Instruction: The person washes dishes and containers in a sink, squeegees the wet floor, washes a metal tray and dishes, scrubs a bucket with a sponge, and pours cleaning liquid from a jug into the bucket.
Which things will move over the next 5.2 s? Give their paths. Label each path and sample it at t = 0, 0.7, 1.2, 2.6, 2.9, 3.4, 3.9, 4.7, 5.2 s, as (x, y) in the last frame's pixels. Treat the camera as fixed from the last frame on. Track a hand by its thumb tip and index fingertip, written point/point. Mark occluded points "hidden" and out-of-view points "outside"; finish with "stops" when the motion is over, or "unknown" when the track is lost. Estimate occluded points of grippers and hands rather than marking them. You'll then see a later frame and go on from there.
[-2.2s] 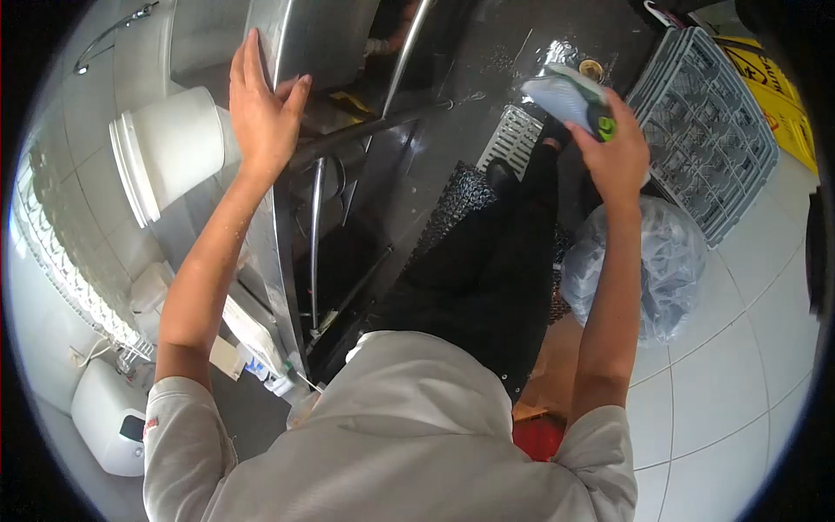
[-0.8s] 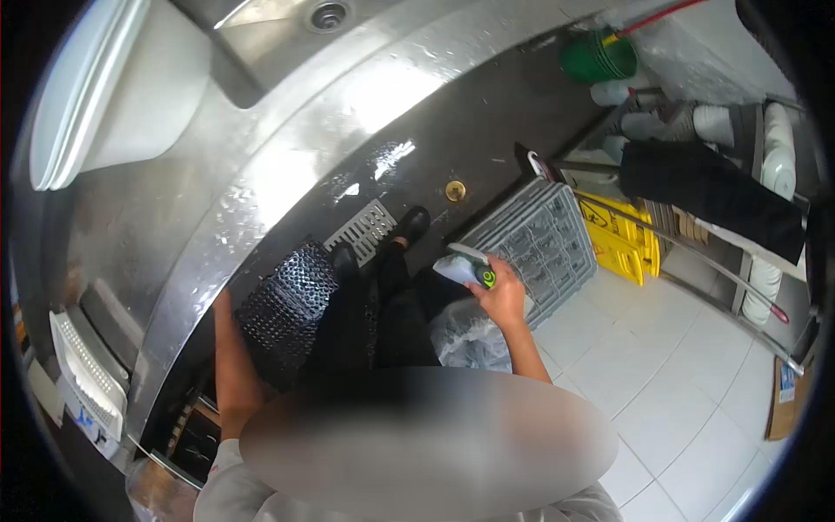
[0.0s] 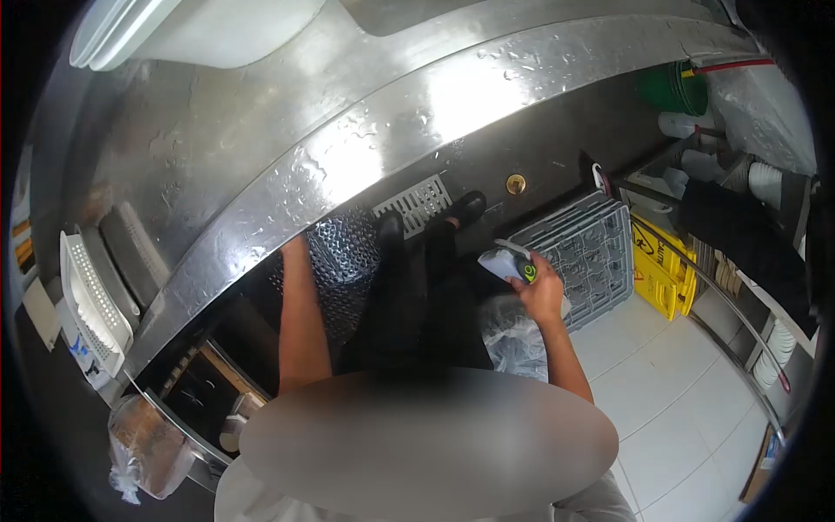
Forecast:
green-handled scrub brush with blue sponge: (510, 264) (521, 244) (569, 279) hidden hidden hidden (773, 116) hidden hidden
clear plastic pitcher: hidden hidden (438, 264) hidden hidden hidden hidden (690, 146) (700, 171)
left hand: (286, 201)/(276, 198) (301, 245)/(300, 243) (384, 289)/(385, 285) outside unknown
right hand: (513, 280)/(533, 251) (525, 263)/(545, 231) (567, 300)/(597, 275) unknown

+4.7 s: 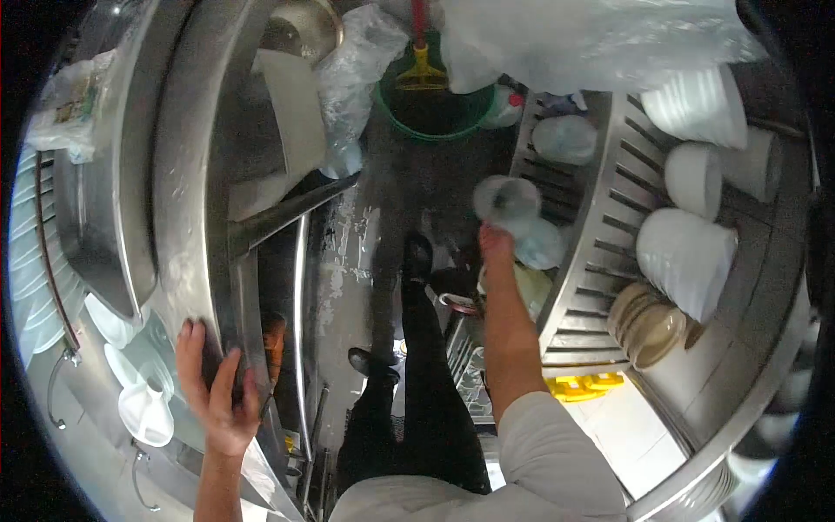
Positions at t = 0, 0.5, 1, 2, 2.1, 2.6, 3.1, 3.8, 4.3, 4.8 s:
clear plastic pitcher: (506, 205) (560, 193) (560, 193) hidden hidden hidden hidden hidden hidden hidden
white plastic bucket: (238, 520) (238, 520) (238, 520) (238, 520) (238, 520) (238, 520) (238, 520) (238, 520) outside (213, 454)
translucent cut-jug scoop: (146, 407) (146, 407) (146, 407) (150, 410) (160, 411) (182, 415) (185, 475) (176, 487) (168, 374) (178, 419)
blue sponge with green scouring pad: (239, 512) (239, 512) (239, 512) (239, 512) (239, 512) (239, 512) (239, 512) (239, 512) (236, 512) (221, 442)
left hand: (238, 370)/(231, 349) (243, 373)/(232, 351) (243, 381)/(232, 361) (244, 492)/(244, 486) (239, 487)/(240, 480) (215, 445)/(221, 433) (195, 429)/(198, 418) (205, 493)/(210, 488) outside (230, 468)/(225, 465)
right hand: (500, 222)/(493, 218) (508, 206)/(505, 203) (397, 294)/(393, 294) (177, 433)/(170, 422) (195, 430)/(187, 428) (180, 432)/(186, 425) (187, 493)/(188, 489) (199, 504)/(194, 503) (217, 411)/(209, 390) (169, 430)/(182, 434)

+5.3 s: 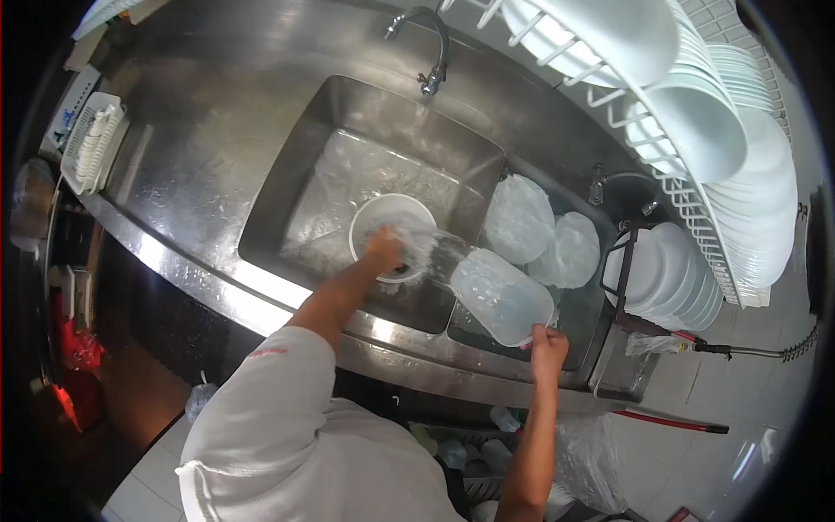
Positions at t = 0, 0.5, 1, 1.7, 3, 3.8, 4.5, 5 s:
white plastic bucket: (393, 238) (393, 238) (393, 238) (393, 238) (388, 217) (419, 210) (402, 161) (236, 119)
translucent cut-jug scoop: (502, 298) (489, 286) (531, 305) (503, 299) (522, 315) (517, 317) stops
blue sponge with green scouring pad: (391, 234) (398, 239) (386, 226) (394, 246) (373, 241) hidden hidden hidden
left hand: (398, 260)/(398, 243) (398, 230)/(401, 229) (410, 219)/(391, 220) (403, 252)/(399, 226) (394, 263)/(393, 253) (401, 185)/(398, 187) (342, 127)/(361, 129) (235, 148)/(225, 121)
right hand: (536, 328)/(528, 338) (497, 307)/(502, 322) (505, 331)/(518, 342) (528, 334)/(519, 344) (485, 340)/(494, 351) (485, 347)/(491, 354) stops

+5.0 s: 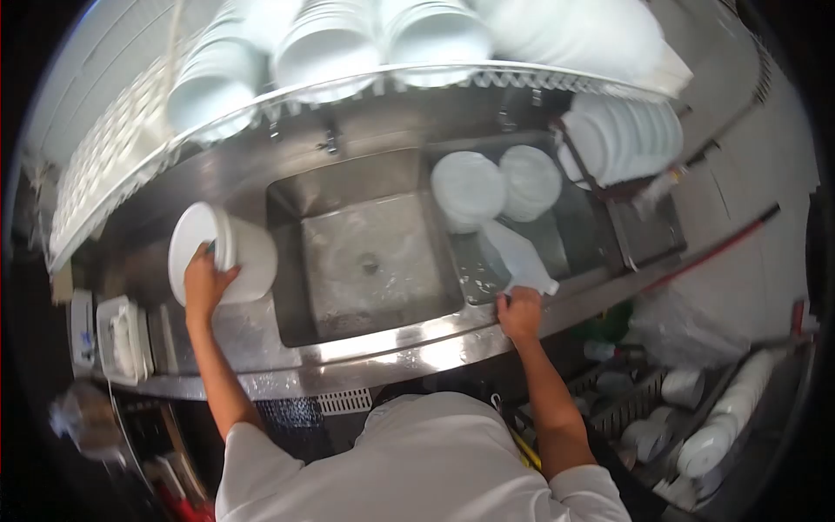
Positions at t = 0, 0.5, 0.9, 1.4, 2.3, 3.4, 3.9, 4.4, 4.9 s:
white plastic bucket: (223, 256) (205, 261) stops
translucent cut-jug scoop: (517, 260) (483, 244) (480, 252) (502, 231) stops
jug of green cleaning liquid: hidden (576, 407) (576, 407) (576, 407) (576, 407) (586, 386) (636, 356) (615, 341) (547, 344)
left hand: (233, 270)/(217, 257) (216, 258)/(204, 243) (334, 281)/(336, 274) (379, 288)/(382, 282) (587, 307)/(591, 295) (593, 316)/(606, 290) (585, 322)/(593, 300) (325, 370)/(313, 359) (313, 431)/(304, 425)
right hand: (502, 294)/(513, 296) (485, 294)/(489, 292) (481, 298)/(486, 295) (573, 353)/(570, 352) (562, 376)/(557, 376) (591, 392)/(585, 394) (649, 358)/(646, 359) (652, 330)/(645, 322) (551, 346)/(554, 342)

